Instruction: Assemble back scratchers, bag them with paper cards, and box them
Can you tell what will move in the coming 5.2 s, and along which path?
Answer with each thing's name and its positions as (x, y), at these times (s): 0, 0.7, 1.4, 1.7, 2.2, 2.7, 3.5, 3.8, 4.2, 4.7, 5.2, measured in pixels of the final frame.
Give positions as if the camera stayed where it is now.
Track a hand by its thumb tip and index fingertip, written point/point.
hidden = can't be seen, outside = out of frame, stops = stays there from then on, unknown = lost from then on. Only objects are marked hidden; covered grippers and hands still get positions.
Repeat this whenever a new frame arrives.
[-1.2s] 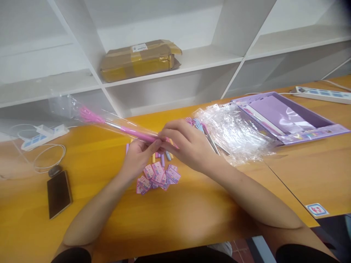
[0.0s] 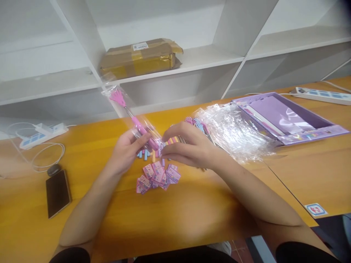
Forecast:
pink back scratcher: (134, 119) (142, 124) (142, 123) (142, 123) (136, 121) (136, 122) (143, 125) (143, 125) (145, 126) (145, 127) (153, 127)
clear plastic bag: (132, 117) (135, 113) (138, 117) (138, 118) (125, 108) (126, 109) (136, 111) (136, 111) (139, 114) (139, 117) (149, 114)
left hand: (151, 132)/(153, 130) (158, 141)/(160, 136) (161, 146)/(161, 138) (164, 151)/(163, 139) (165, 147)/(159, 137) (161, 146)/(158, 135) (167, 160)/(164, 142) (166, 158)/(166, 142) (163, 158)/(165, 145) (162, 159)/(164, 145) (166, 160)/(170, 150)
right hand: (164, 156)/(161, 152) (167, 142)/(170, 145) (169, 140)/(172, 144) (170, 141)/(173, 144) (167, 140)/(171, 142) (163, 140)/(169, 135) (161, 151)/(170, 161) (164, 151)/(170, 165) (166, 151)/(175, 165) (168, 153)/(170, 164) (163, 160)/(173, 164)

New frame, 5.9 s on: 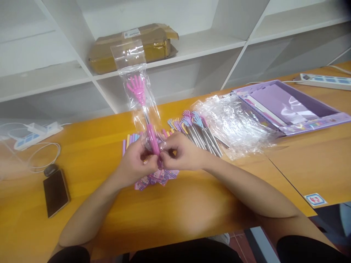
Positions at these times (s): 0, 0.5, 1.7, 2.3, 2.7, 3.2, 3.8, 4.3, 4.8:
pink back scratcher: (148, 123) (148, 123) (151, 178) (153, 201) (153, 203) (153, 206) (155, 213) (153, 222) (154, 225)
clear plastic bag: (143, 108) (143, 108) (150, 173) (153, 194) (153, 196) (153, 199) (154, 204) (152, 211) (153, 214)
pink and purple paper card: (172, 174) (172, 174) (172, 174) (170, 170) (169, 168) (167, 165) (158, 172) (146, 182) (146, 179)
left hand: (160, 160)/(162, 154) (158, 159)/(166, 145) (141, 149)/(141, 147) (144, 166)/(139, 152) (144, 166)/(144, 157) (143, 165)/(145, 163) (146, 168)/(147, 169) (144, 169)/(146, 170) (143, 167)/(149, 173)
right hand: (161, 160)/(173, 163) (161, 160)/(174, 164) (164, 204)/(167, 209) (172, 173)/(179, 163) (172, 174)/(176, 165) (172, 169)/(171, 164) (167, 177)/(165, 179) (158, 187)/(156, 191) (164, 186)/(160, 188)

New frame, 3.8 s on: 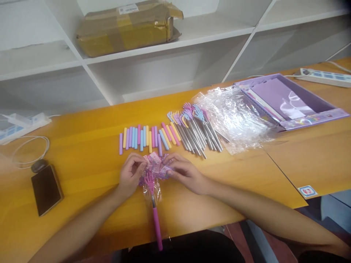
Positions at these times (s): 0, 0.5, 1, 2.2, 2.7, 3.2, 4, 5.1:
pink back scratcher: (155, 209) (153, 218) (154, 221) (158, 227) (158, 227) (158, 229) (158, 230) (167, 220)
clear plastic bag: (154, 200) (152, 207) (153, 210) (157, 214) (158, 215) (157, 216) (157, 217) (167, 209)
pink and purple paper card: (163, 169) (153, 181) (152, 178) (157, 171) (156, 170) (154, 174) (153, 176) (169, 172)
left hand: (144, 163)/(146, 164) (143, 164)/(145, 165) (142, 162)/(148, 169) (152, 168)/(153, 168) (149, 166)/(155, 163) (151, 166)/(158, 161) (148, 168)/(155, 161) (165, 187)/(167, 188)
right hand: (168, 172)/(165, 175) (158, 183)/(155, 186) (164, 181)/(160, 184) (167, 171)/(170, 171) (164, 171)/(163, 168) (164, 177)/(158, 175) (162, 183)/(157, 179) (171, 161)/(167, 161)

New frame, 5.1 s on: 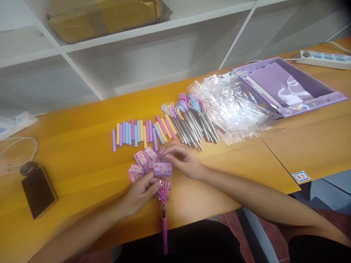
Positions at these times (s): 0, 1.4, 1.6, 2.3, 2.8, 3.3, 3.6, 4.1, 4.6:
pink back scratcher: (164, 216) (161, 223) stops
clear plastic bag: (164, 204) (161, 211) stops
pink and purple paper card: (162, 169) (161, 178) stops
left hand: (161, 183)/(164, 183) (162, 185)/(161, 183) (161, 185)/(160, 185) (161, 186)/(155, 189) (161, 186)/(157, 187) (160, 187)/(158, 187) (161, 187)/(153, 189) (160, 186)/(155, 188) (157, 184)/(151, 190)
right hand: (165, 157)/(162, 156) (164, 182)/(162, 177) (166, 186)/(162, 179) (162, 180)/(171, 181) (160, 177)/(168, 176) (158, 173)/(162, 171) (158, 175)/(160, 172) (157, 180)/(158, 173) (158, 183)/(153, 173)

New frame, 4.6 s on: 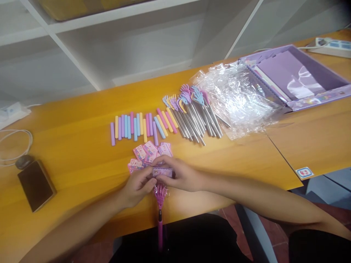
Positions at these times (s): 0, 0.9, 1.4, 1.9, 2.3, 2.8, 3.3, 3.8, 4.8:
pink back scratcher: (160, 218) (160, 215) (159, 209) (168, 209) outside (285, 80) (280, 82) stops
clear plastic bag: (161, 207) (160, 205) (158, 200) (168, 198) outside (282, 77) (277, 78) stops
pink and purple paper card: (162, 172) (161, 172) (152, 168) (167, 165) hidden (262, 65) hidden hidden hidden
left hand: (158, 179)/(151, 184) (156, 173)/(157, 178) (147, 167)/(155, 172) (148, 172)/(159, 177) (152, 173)/(162, 180) (155, 176)/(162, 182) (160, 179)/(162, 183) (155, 185)/(153, 190) (154, 184)/(158, 192)
right hand: (158, 178)/(153, 167) (166, 181)/(149, 163) (163, 204)/(171, 198) (169, 216)/(173, 214) outside (268, 77)/(268, 76) (226, 105)/(219, 105) (211, 112)/(211, 109) (200, 118)/(201, 118)

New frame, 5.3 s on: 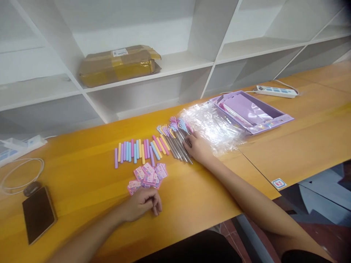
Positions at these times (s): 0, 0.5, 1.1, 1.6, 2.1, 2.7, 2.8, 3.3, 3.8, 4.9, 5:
metal rod with purple claw: hidden hidden (191, 131) (193, 129) (198, 126) (187, 160) (187, 162) (185, 162) (185, 164) (176, 158) (175, 158)
purple handle grip: (116, 159) (116, 159) (116, 155) (116, 156) (110, 155) (149, 177) (152, 178) (154, 180) (152, 178) (148, 173) (147, 173)
left hand: (154, 204)/(154, 208) (154, 206)/(155, 209) (116, 157)/(109, 152) (119, 161)/(112, 153) (111, 161)/(107, 158) (145, 183)/(150, 175) (145, 185)/(150, 177) (145, 186)/(151, 179) (144, 185)/(150, 178) (140, 180)/(145, 173) (140, 179)/(144, 173)
right hand: (184, 142)/(186, 140) (185, 141)/(187, 139) (191, 138)/(193, 140) (193, 139)/(195, 141) (196, 137)/(198, 139) (183, 152)/(177, 161) (183, 155)/(178, 163) (182, 156)/(178, 165) (180, 161)/(177, 169) unknown

